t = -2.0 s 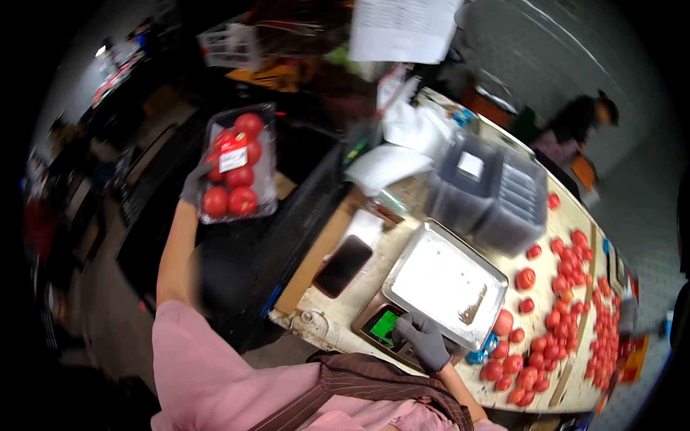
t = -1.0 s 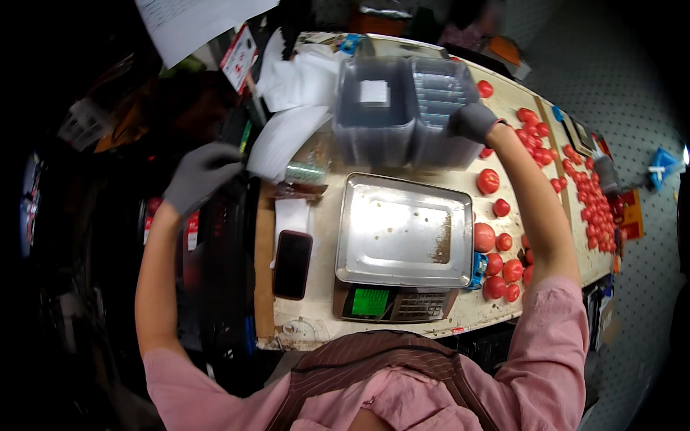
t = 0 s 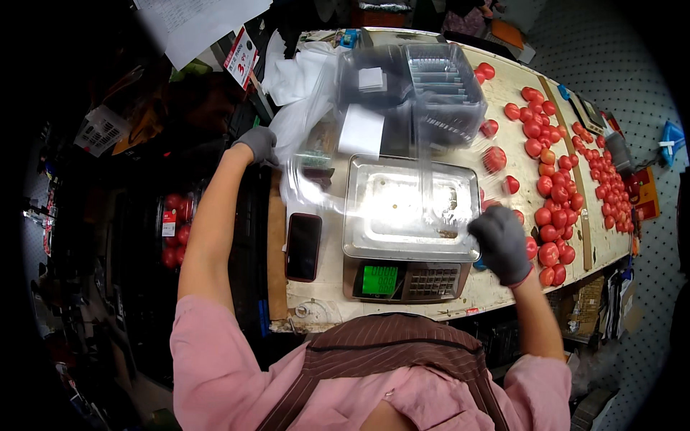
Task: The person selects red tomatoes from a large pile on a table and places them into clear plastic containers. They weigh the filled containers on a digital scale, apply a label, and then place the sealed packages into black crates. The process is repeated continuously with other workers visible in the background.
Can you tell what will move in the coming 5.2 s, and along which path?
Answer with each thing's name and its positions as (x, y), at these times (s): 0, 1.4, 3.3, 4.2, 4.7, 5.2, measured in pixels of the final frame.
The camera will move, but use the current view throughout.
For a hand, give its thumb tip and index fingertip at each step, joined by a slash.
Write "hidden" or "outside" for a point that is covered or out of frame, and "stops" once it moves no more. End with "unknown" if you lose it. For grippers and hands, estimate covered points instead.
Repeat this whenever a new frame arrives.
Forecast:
clear clamshell container with label: (394, 162) (407, 190) (404, 197) (395, 189) (406, 191) (415, 198)
white foam liner sheet: (296, 127) (428, 189) (434, 194) (437, 213) (438, 223) (438, 230)
left hand: (272, 160)/(266, 150) (431, 231)/(435, 203) (428, 246)/(438, 219) (428, 230)/(428, 206) (439, 215)/(441, 195) (430, 211)/(430, 195)
right hand: (477, 225)/(474, 225) (547, 233)/(560, 228) (523, 225)/(540, 225) (425, 167)/(430, 160) (543, 223)/(549, 221) (545, 220)/(551, 224)

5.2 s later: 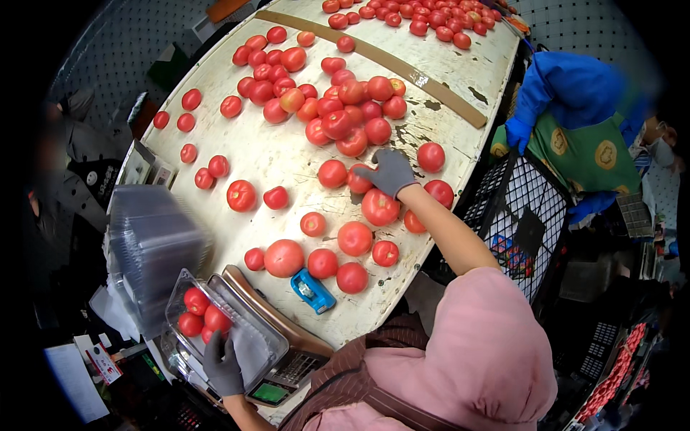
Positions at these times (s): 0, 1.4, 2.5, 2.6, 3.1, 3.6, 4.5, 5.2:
red tomato: hidden (269, 139) (223, 360) (229, 357) stops
red tomato: (430, 157) (430, 157) (430, 157) (430, 157) (430, 157) (430, 157) (430, 157) (256, 321)
left hand: (228, 342)/(217, 331) (230, 345)/(218, 334) (204, 385)/(194, 379) (206, 385)/(196, 380) (193, 376)/(184, 369) (210, 410)/(202, 406) (220, 418)/(211, 415) (233, 362)/(224, 344)
right hand: (361, 162)/(380, 148) (277, 147)/(265, 129) (230, 357)/(211, 355) (231, 354)/(211, 349) (340, 179)/(343, 158) (383, 153)/(393, 145) (221, 334)/(213, 317) (254, 346)/(236, 337)

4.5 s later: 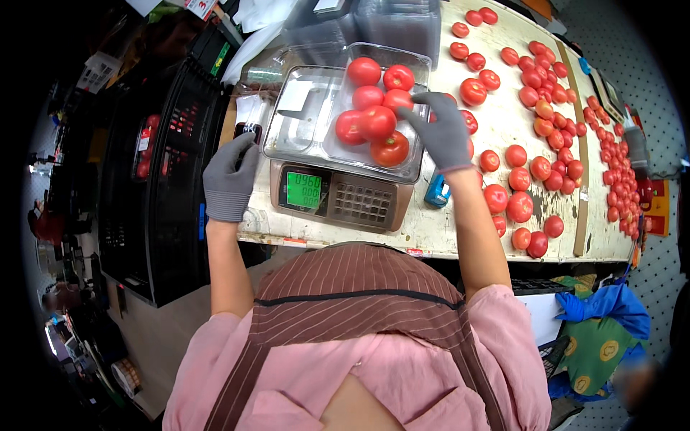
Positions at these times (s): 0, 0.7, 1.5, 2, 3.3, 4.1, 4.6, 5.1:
red tomato: (397, 102) (397, 102) (397, 102) (367, 123) (343, 131) (335, 132) stops
red tomato: (368, 99) (368, 99) (368, 99) (358, 103) (369, 113) (363, 109) (363, 109) hidden
red tomato: (398, 79) (398, 79) (398, 79) (404, 114) (398, 129) (386, 136) stops
red tomato: (363, 72) (363, 72) (363, 72) (390, 86) (400, 101) stops
red tomato: (350, 127) (350, 128) (349, 116) (324, 98) (332, 101) hidden hidden (334, 96)
orange-red tomato: (389, 149) (390, 149) (392, 134) (327, 136) (309, 125) (302, 124) stops
red tomato: (377, 123) (364, 145) (363, 144) (298, 116) (308, 96) stops
left hand: (253, 148)/(250, 134) (344, 136)/(368, 119) (267, 108)/(258, 100) (333, 19)/(338, 16) (277, 139)/(281, 141) (386, 195)/(390, 209) (427, 194)/(431, 206) (443, 213)/(443, 215)
right hand: (407, 113)/(419, 100) (395, 152)/(392, 129) (429, 121)/(441, 110) (381, 135)/(385, 128) (416, 148)/(417, 149) (439, 194)/(442, 194) (401, 258)/(400, 262) (397, 257)/(398, 260)

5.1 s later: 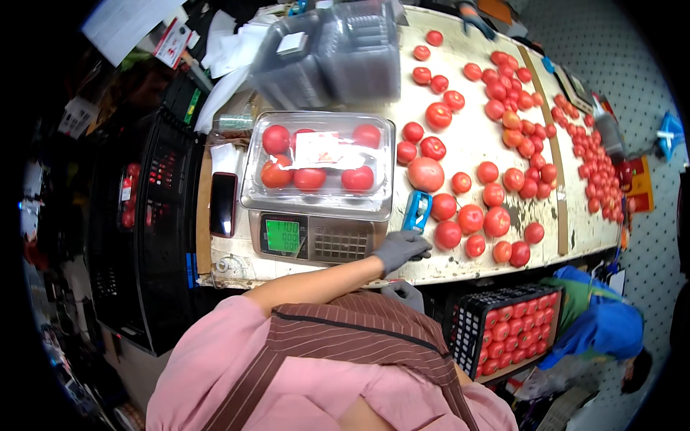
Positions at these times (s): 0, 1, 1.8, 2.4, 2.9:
clear clamshell container with label: (318, 157) (287, 168) (114, 264) hidden hidden
red tomato: (309, 178) (294, 160) hidden hidden hidden
red tomato: (357, 178) (315, 96) hidden hidden hidden
red tomato: (365, 137) (298, 105) (92, 231) hidden hidden
red tomato: (305, 138) (270, 179) hidden hidden hidden
orange-red tomato: (277, 172) (280, 213) (133, 294) hidden hidden
red tomato: (276, 139) (242, 223) (116, 302) hidden hidden
left hand: (421, 241)/(422, 243) (253, 162)/(283, 155) (89, 268)/(94, 261) (109, 235)/(110, 236) (418, 257)/(443, 235)
right hand: (382, 288)/(383, 290) (360, 203)/(360, 193) (99, 244)/(104, 249) (133, 259)/(134, 244) (514, 251)/(532, 262)

